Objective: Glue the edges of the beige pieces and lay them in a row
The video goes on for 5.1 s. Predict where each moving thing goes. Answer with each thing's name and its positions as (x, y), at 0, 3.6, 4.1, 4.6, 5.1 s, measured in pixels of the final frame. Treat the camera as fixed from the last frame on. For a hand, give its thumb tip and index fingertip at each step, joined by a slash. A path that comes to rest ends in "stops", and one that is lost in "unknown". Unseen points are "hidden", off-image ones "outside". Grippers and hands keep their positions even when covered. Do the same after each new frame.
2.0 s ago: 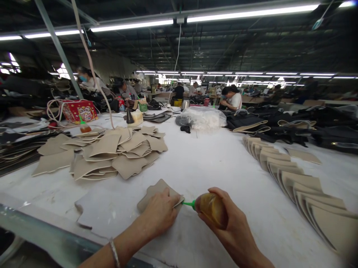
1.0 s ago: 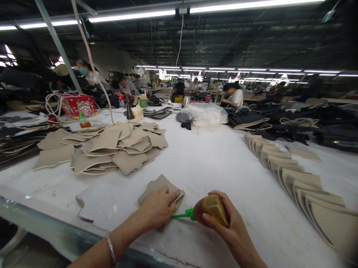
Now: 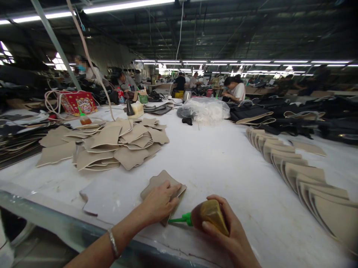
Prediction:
glue bottle with green nozzle: (208, 217) hidden hidden (338, 240) (298, 221)
beige piece: (163, 191) outside stops
beige piece: hidden (160, 145) (200, 201) (199, 206) (183, 207)
beige piece: (130, 158) (133, 157) (144, 172) stops
left hand: (177, 197)/(183, 186) (168, 151)/(166, 150) (181, 212)/(191, 215) (197, 236)/(218, 229) (178, 214)/(192, 215)

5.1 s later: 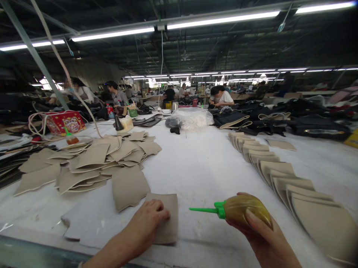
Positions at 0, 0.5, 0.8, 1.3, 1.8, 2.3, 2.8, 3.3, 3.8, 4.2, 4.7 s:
glue bottle with green nozzle: (245, 211) (223, 213) (216, 212) (199, 209) (198, 203) (195, 213) (195, 214) (191, 226) (197, 218) (194, 226) (192, 227)
beige piece: (162, 217) (154, 210) (153, 206) (149, 205) (148, 205) (149, 206) stops
left hand: (157, 223)/(171, 223) (165, 226)/(168, 216) (161, 219)/(167, 214) (159, 213)/(173, 206) (160, 213)/(171, 205) (161, 212)/(171, 206) (162, 213)/(170, 202) stops
right hand: (247, 209)/(240, 195) (220, 212)/(223, 196) (213, 211)/(219, 195) (192, 213)/(199, 192) (191, 207)/(199, 190) (190, 211)/(198, 196) (189, 218)/(195, 202) (188, 227)/(194, 207) (192, 225)/(198, 205) (190, 232)/(196, 209) (190, 230)/(195, 208)

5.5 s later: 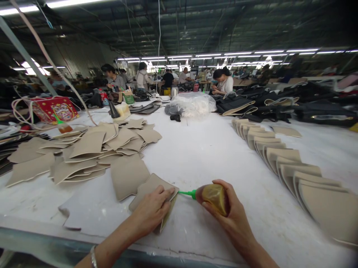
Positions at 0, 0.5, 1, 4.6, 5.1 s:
left hand: (168, 200)/(177, 191) (167, 200)/(176, 190) (167, 201)/(176, 190) (147, 144)/(150, 134) (158, 139)/(158, 137)

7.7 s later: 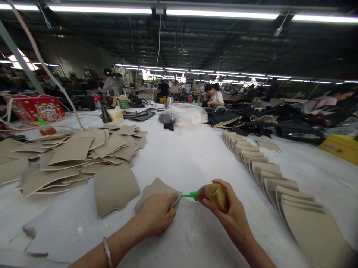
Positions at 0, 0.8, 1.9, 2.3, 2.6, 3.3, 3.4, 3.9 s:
glue bottle with green nozzle: (213, 197) (211, 209) (212, 219) (216, 212) (215, 215) (216, 205) (218, 203) (214, 224)
right hand: (206, 199)/(214, 184) (206, 212)/(211, 196) (208, 222)/(214, 203) (212, 218)/(217, 200) (212, 219)/(216, 200) (211, 207)/(218, 191) (212, 205)/(219, 190) (210, 227)/(215, 210)

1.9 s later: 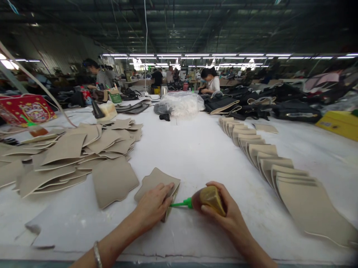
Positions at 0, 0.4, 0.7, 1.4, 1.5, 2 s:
glue bottle with green nozzle: (208, 201) (211, 194) (210, 196) (211, 187) (213, 185) (209, 205)
right hand: (203, 204)/(209, 186) (207, 200)/(212, 183) (207, 201)/(211, 183) (206, 190)/(213, 174) (207, 188)/(214, 173) (205, 208)/(210, 192)

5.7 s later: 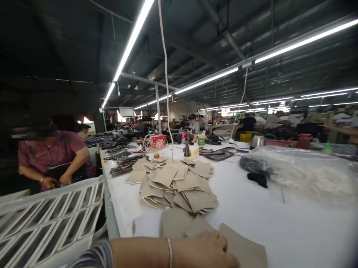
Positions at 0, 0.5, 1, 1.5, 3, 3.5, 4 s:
beige piece: (242, 248) outside outside outside outside outside outside

